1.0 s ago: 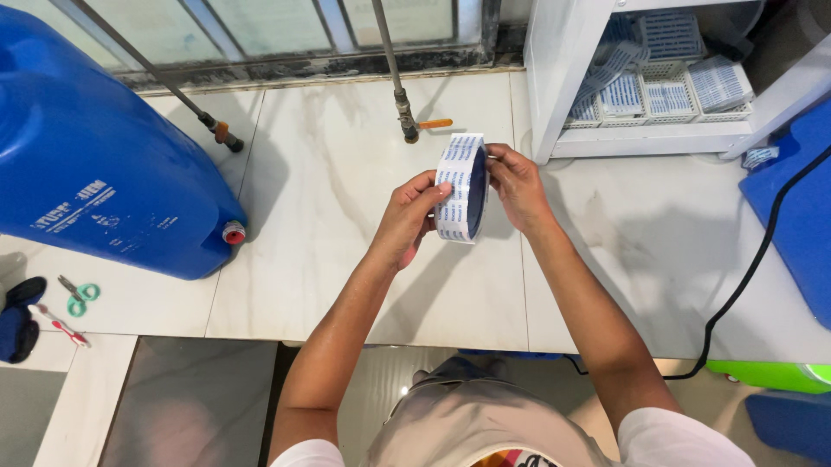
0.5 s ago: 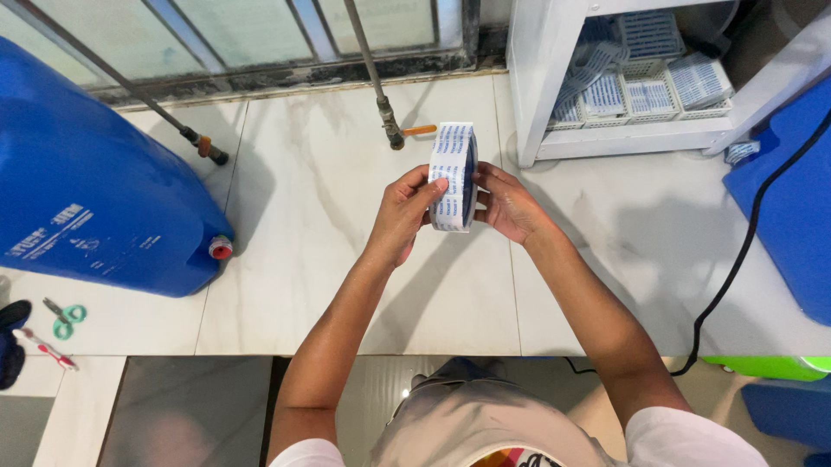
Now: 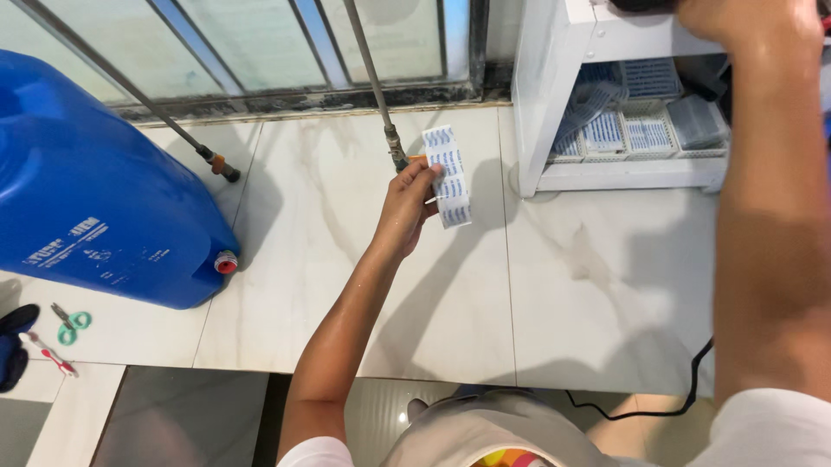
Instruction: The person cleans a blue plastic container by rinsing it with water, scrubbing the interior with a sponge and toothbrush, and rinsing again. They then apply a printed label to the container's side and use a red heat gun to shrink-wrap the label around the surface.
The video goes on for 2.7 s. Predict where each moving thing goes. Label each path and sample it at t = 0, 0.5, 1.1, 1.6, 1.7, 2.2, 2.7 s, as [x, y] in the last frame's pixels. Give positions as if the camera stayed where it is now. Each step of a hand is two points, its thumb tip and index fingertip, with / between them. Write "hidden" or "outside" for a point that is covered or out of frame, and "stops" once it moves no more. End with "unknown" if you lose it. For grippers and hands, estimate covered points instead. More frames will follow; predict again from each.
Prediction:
round blue lid with printed white label band: [447, 176] [424, 178] [360, 170] [332, 175] [332, 176] [338, 166] [355, 182]
red and black heat gun: hidden [769, 9] [553, 208] [501, 241] [502, 241] [540, 228] [543, 197]
left hand: [438, 171]/[449, 170] [421, 170]/[429, 159] [346, 162]/[348, 155] [309, 176]/[310, 171] [307, 177]/[310, 172] [292, 177]/[301, 168] [319, 200]/[329, 187]

